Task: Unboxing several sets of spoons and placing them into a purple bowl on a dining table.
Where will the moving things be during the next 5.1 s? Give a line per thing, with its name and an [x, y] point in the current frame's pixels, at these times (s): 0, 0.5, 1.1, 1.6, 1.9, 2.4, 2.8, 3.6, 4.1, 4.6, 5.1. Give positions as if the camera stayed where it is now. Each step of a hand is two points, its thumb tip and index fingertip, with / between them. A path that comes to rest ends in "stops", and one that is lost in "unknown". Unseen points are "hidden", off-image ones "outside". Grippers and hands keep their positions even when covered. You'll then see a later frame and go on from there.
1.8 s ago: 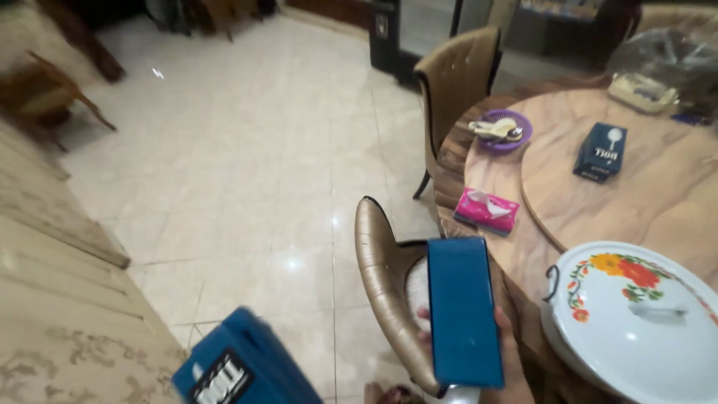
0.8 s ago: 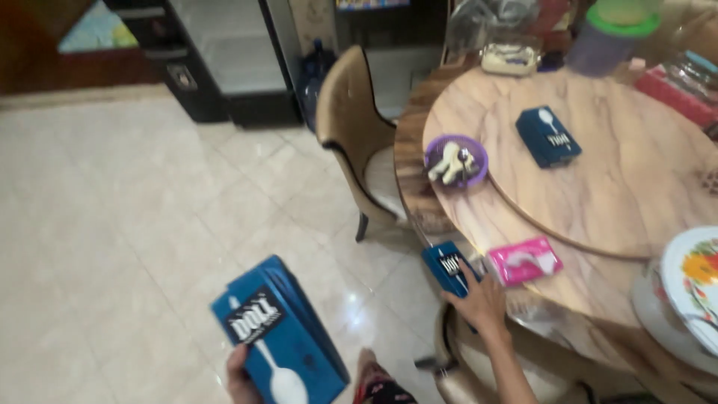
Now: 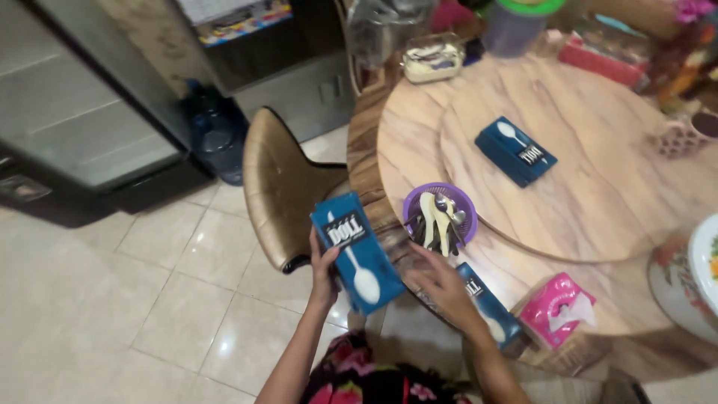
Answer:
blue DOLL spoon box: [357, 252] [367, 165] [447, 160] [517, 219] [522, 225] stops
blue DOLL spoon box: [350, 264] [354, 161] [384, 184] [387, 173] stops
metal spoon: hidden hidden hidden hidden hidden hidden hidden [461, 212] [518, 219] [515, 252] [512, 289]
left hand: [337, 249]/[318, 222] [349, 145]/[345, 137] [375, 168]/[364, 162] [431, 207]/[434, 197] [434, 226]/[435, 221] [425, 228]/[423, 225] [426, 229]/[425, 223] [463, 221]/[463, 223] [443, 240]/[444, 232] [443, 300]/[443, 299] [477, 299]/[481, 280]
right hand: [405, 277]/[411, 245] [353, 186]/[377, 149] [455, 203]/[452, 177] [506, 244]/[526, 214] [487, 228]/[491, 220] [457, 236]/[458, 226] [482, 226]/[476, 205] [462, 235]/[471, 220] [509, 236]/[503, 233] [464, 323]/[501, 289] [477, 308]/[498, 296]

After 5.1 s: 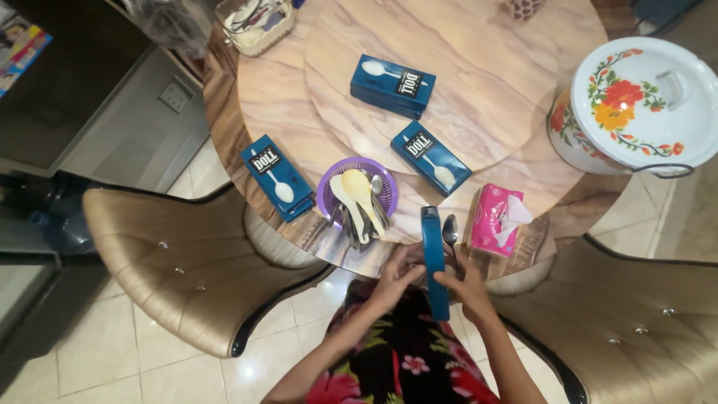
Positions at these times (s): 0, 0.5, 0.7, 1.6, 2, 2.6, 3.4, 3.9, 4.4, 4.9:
blue DOLL spoon box (lid): [434, 263] [434, 279] [431, 268] [559, 196] [535, 196] [543, 193] stops
blue inner box tray: hidden hidden hidden [430, 256] [436, 258] [429, 246] [425, 243] [428, 245] [427, 242] [433, 245]
metal spoon: [451, 235] [449, 256] [450, 248] hidden hidden [585, 158] [488, 231] [476, 239] [463, 243] [470, 250]
left hand: [426, 266]/[422, 242] [433, 301]/[422, 266] [438, 302]/[425, 260] [422, 263]/[431, 245] [437, 254]/[435, 247] [433, 249]/[412, 233] [415, 257]/[395, 229] [422, 260]/[408, 234] [421, 261]/[410, 240] [423, 261]/[417, 249]
right hand: [430, 274]/[443, 244] [432, 299]/[442, 262] [436, 297]/[449, 255] [544, 205]/[573, 181] [523, 197]/[550, 185] [579, 180]/[563, 178] [486, 239]/[497, 195] [473, 246]/[486, 203] [485, 238]/[489, 230] [473, 224]/[469, 218]

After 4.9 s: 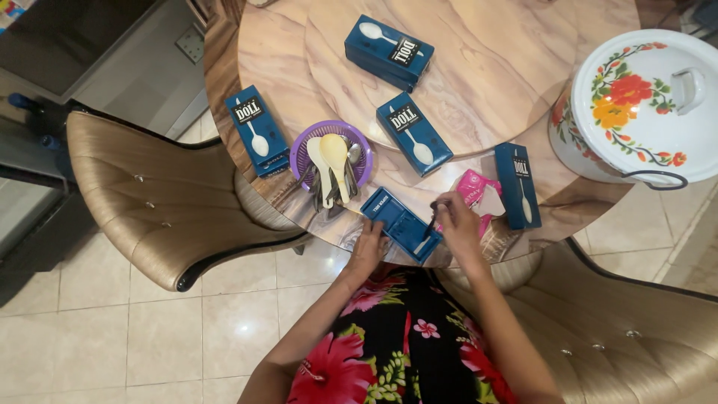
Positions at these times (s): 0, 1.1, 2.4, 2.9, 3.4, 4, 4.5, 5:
blue inner box tray: [401, 224] [398, 232] [393, 231] [393, 230] [390, 229] [382, 227] stops
metal spoon: [427, 232] [419, 239] [403, 244] [402, 243] [409, 240] [425, 231] [404, 223] [388, 220]
left hand: [388, 239]/[384, 227] [389, 250]/[383, 248] [385, 249]/[380, 250] [385, 248]/[379, 250] [389, 250]/[383, 243] [383, 248]/[386, 228] [384, 249]/[387, 231] [382, 248]/[385, 234]
right hand: [436, 206]/[433, 199] [448, 234]/[452, 228] [415, 241]/[415, 240] [414, 242]/[415, 238] [430, 241]/[428, 241] [460, 246]/[455, 236] [422, 233]/[420, 226] [413, 226]/[407, 220]

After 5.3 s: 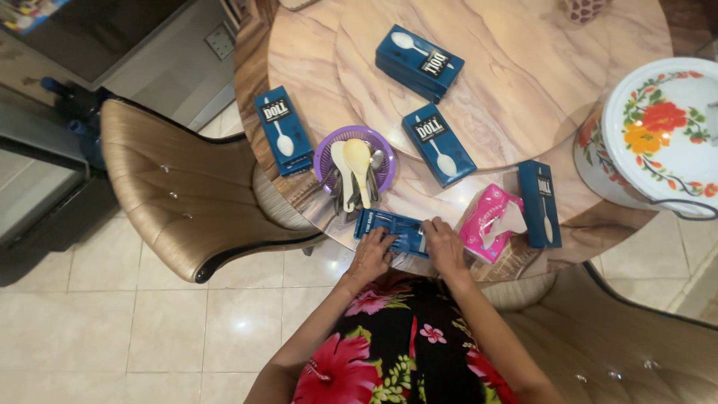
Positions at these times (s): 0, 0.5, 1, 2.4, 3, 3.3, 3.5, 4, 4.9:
white and yellow plastic rice paddles: [352, 165] [352, 165] [346, 155] [474, 115] [471, 105] [470, 112] stops
left hand: [393, 254]/[397, 239] [361, 221]/[365, 212] [339, 189]/[337, 164] [323, 189]/[323, 184] [350, 186]/[338, 170] [351, 183]/[342, 173] [353, 182]/[341, 169] [335, 163]/[335, 170] [317, 158]/[331, 159]
right hand: [426, 232]/[425, 231] [387, 187]/[389, 187] [340, 185]/[346, 163] [457, 127]/[476, 124] [451, 122]/[479, 110] [403, 140]/[411, 121] [370, 159]/[370, 146] [360, 162]/[359, 154] [399, 187]/[400, 178]

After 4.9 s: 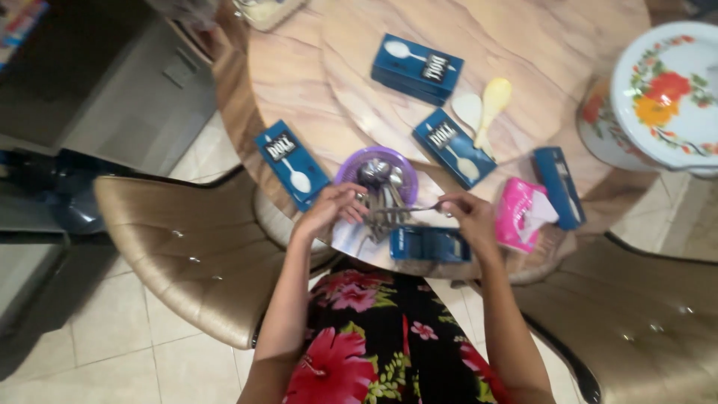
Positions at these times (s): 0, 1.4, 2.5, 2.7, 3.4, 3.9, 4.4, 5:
metal spoon: [413, 210] [437, 236] [428, 235] [428, 235] [428, 235] hidden hidden hidden
metal spoon: hidden hidden hidden hidden [424, 214] [464, 237] [455, 237] [443, 235]
left hand: [354, 192]/[366, 189] [425, 269]/[424, 249] [378, 199]/[366, 187] [375, 195]/[364, 186] [400, 231]/[403, 228] [420, 250]/[414, 248] [411, 270]/[414, 259] [412, 276]/[420, 255]
right hand: [443, 204]/[443, 194] [467, 237]/[464, 234] [453, 229]/[452, 223] [456, 230]/[454, 225] [451, 216]/[449, 197] [497, 230]/[496, 228] [491, 235]/[488, 233] [471, 238]/[468, 236]

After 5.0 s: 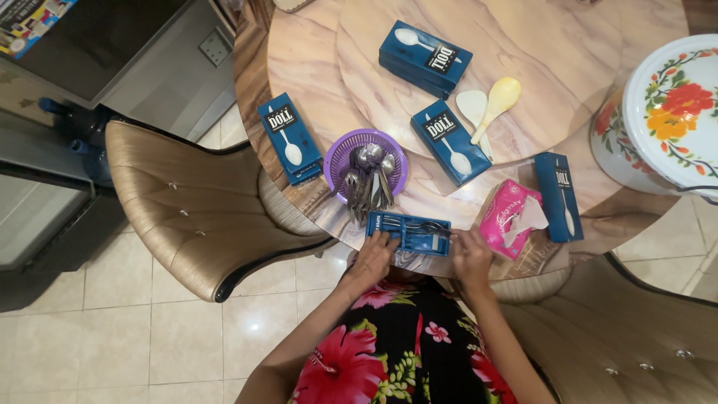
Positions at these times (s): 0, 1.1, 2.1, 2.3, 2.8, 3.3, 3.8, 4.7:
metal spoon: hidden hidden [370, 190] [380, 190] [422, 153] [446, 141] [440, 137] [440, 137]
metal spoon: hidden hidden hidden hidden hidden [343, 187] [327, 194] [437, 233]
left hand: [386, 263]/[397, 244] [355, 227]/[357, 226] [374, 203]/[374, 196] [376, 201]/[378, 194] [358, 208]/[349, 208] [349, 204]/[341, 198] [313, 197]/[317, 196] [391, 257]/[390, 253]
right hand: [453, 235]/[450, 232] [373, 211]/[368, 209] [402, 184]/[400, 168] [394, 165]/[399, 142] [439, 148]/[442, 140] [463, 154]/[469, 147] [428, 163]/[432, 148] [468, 237]/[466, 234]

